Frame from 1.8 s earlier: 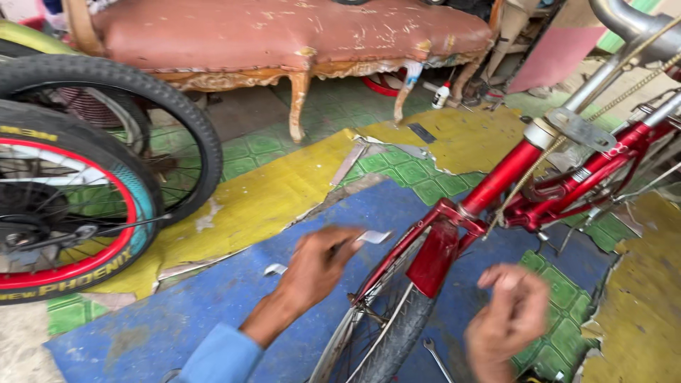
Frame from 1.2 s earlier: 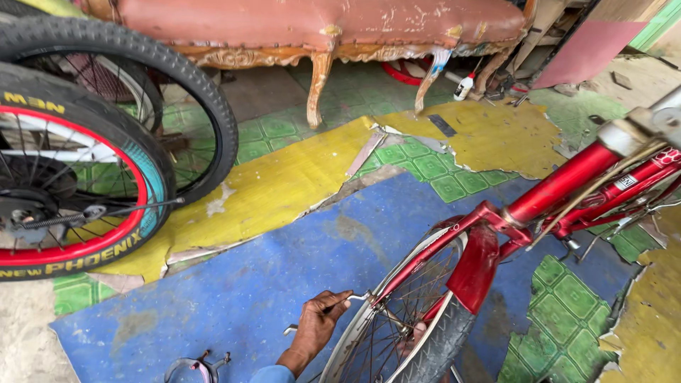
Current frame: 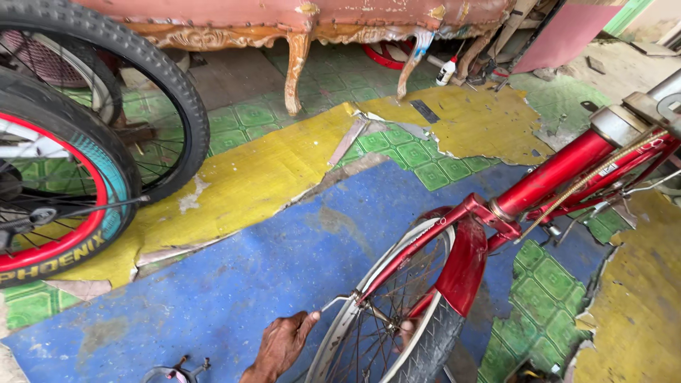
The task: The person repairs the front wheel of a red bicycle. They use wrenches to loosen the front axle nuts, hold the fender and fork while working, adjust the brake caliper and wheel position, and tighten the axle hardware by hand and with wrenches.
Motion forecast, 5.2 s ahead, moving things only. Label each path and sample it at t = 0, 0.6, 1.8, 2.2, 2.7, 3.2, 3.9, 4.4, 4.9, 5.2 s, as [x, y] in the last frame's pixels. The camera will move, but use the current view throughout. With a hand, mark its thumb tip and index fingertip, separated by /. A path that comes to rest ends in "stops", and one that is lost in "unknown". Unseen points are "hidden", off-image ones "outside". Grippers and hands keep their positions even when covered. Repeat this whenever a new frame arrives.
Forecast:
silver offset ring wrench: [317, 313] [316, 316] [316, 319] [316, 324] [319, 328] [324, 319] [382, 269] [368, 242] [342, 294] [325, 329]
red bicycle: [511, 205] [511, 205] [508, 209] [509, 208] [511, 209] [514, 209] [497, 211] [478, 209] [483, 208] [519, 215]
left hand: [317, 314]/[306, 335] [317, 316]/[313, 323] [321, 317]/[311, 339] [319, 321]/[295, 360] [319, 326]/[295, 363] [316, 331]/[305, 326] [383, 246]/[376, 240] [384, 228]/[376, 201] [357, 285]/[339, 292] [342, 308]/[319, 339]
right hand: [435, 318]/[423, 308] [499, 327]/[509, 293] [400, 372]/[409, 376] [396, 375]/[403, 377] [392, 381]/[408, 380] [384, 381]/outside outside [327, 351]/[331, 362] [329, 382]/[335, 381] outside

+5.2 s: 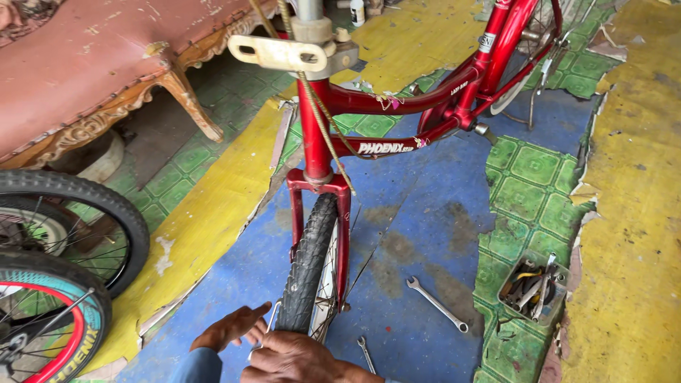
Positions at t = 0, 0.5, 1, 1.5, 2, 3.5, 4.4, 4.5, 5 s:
silver offset ring wrench: [268, 324] [230, 320] [248, 266] [270, 279] [276, 293] [250, 285] [243, 358] [236, 361] [244, 278]
red bicycle: [362, 149] [320, 169] [280, 184] [352, 146] [350, 158] [355, 161] [325, 167] stops
left hand: [275, 300]/[270, 334] [229, 321]/[246, 332] [285, 254]/[270, 263] [294, 265]/[281, 259] [294, 275]/[299, 278] [266, 289]/[272, 282] [267, 317]/[268, 318] [265, 323]/[264, 320] [241, 295]/[266, 275]
right hand: outside/[269, 377] outside outside/[260, 382] [384, 283]/[386, 303] [353, 301]/[351, 321] [340, 307]/[341, 322] [347, 304]/[348, 319] stops

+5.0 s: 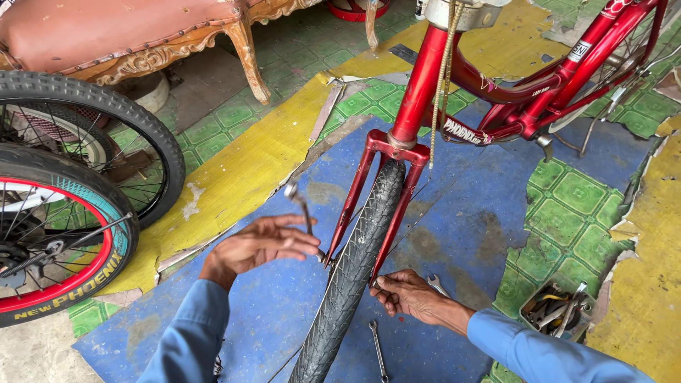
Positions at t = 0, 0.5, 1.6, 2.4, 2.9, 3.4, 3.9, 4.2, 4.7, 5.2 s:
silver offset ring wrench: [306, 220] [324, 214] [310, 207] [293, 273] [284, 294] [298, 273] [288, 309] stops
left hand: [293, 239]/[314, 228] [335, 228]/[327, 228] [322, 237]/[330, 226] [332, 241]/[336, 254] [319, 259]/[323, 261] [309, 269]/[308, 270] [332, 251]/[335, 253] [334, 250]/[332, 257] [332, 242]/[326, 256] [328, 254]/[325, 258]
right hand: [376, 277]/[375, 290] [378, 277]/[376, 293] [394, 269]/[386, 267] [395, 269]/[389, 270] [396, 270]/[387, 271] [399, 275]/[390, 275] stops

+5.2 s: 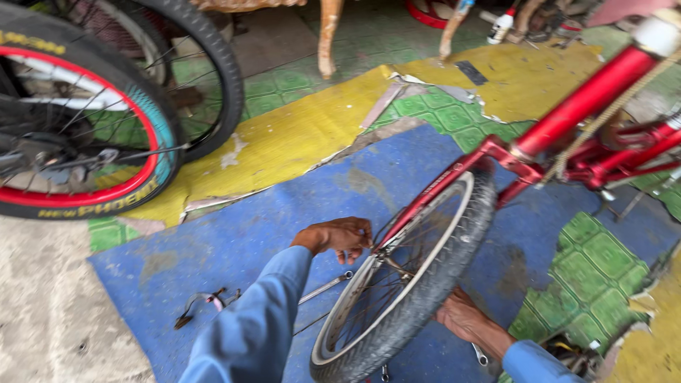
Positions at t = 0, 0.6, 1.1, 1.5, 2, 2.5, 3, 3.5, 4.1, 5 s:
left hand: [371, 244]/[366, 247] [374, 237]/[365, 248] [374, 235]/[358, 252] [380, 232]/[356, 252] [380, 240]/[369, 246] [384, 234]/[372, 254] [385, 230]/[364, 253] [380, 238]/[370, 248] stops
right hand: [428, 284]/[418, 279] [418, 282]/[411, 297] [417, 282]/[408, 297] [422, 287]/[417, 289] [430, 282]/[419, 279] [432, 286]/[422, 281] [431, 280]/[419, 285] [432, 281]/[421, 281] [433, 286]/[427, 281] [430, 285]/[421, 278]

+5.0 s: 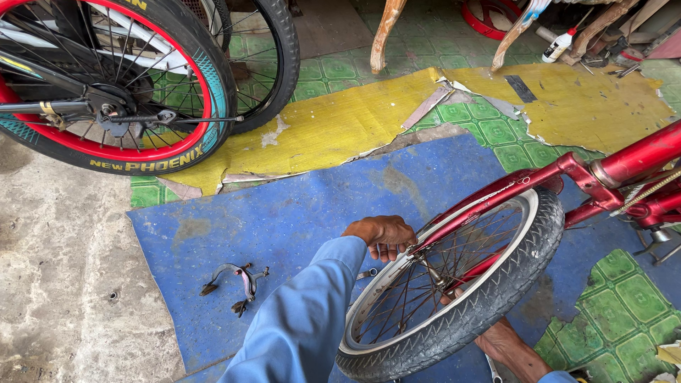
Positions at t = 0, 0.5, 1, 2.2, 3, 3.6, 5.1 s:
left hand: [416, 240]/[402, 253] [420, 237]/[396, 252] [417, 243]/[406, 254] [422, 234]/[400, 255] [411, 246]/[418, 245] [417, 240]/[416, 244] [413, 237]/[401, 248]

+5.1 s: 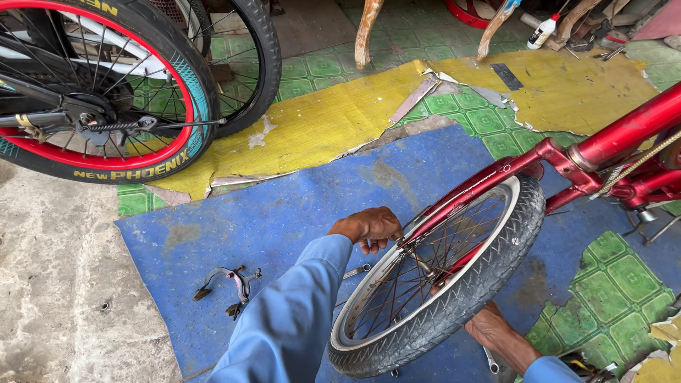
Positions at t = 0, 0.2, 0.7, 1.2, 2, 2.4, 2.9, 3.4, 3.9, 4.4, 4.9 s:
small axle nut: [399, 240] [398, 239] [399, 241] [397, 240] [396, 239] [396, 236] [396, 238] [390, 208] [386, 182] [386, 182] hidden
left hand: [402, 230]/[392, 241] [406, 225]/[385, 242] [402, 232]/[391, 242] [407, 225]/[392, 247] [402, 231]/[390, 241] [407, 223]/[382, 242] [407, 226]/[390, 244] [402, 226]/[395, 236] [396, 220]/[383, 228] [374, 211]/[364, 199] [384, 199]/[391, 189]
right hand: [452, 292]/[444, 283] [452, 292]/[444, 284] [452, 292]/[444, 282] [449, 293]/[442, 282] [449, 292]/[439, 285] [449, 291]/[440, 283] [452, 291]/[444, 283] [448, 291]/[439, 283] [445, 295]/[439, 300] [443, 287]/[437, 279] [448, 279]/[445, 275]

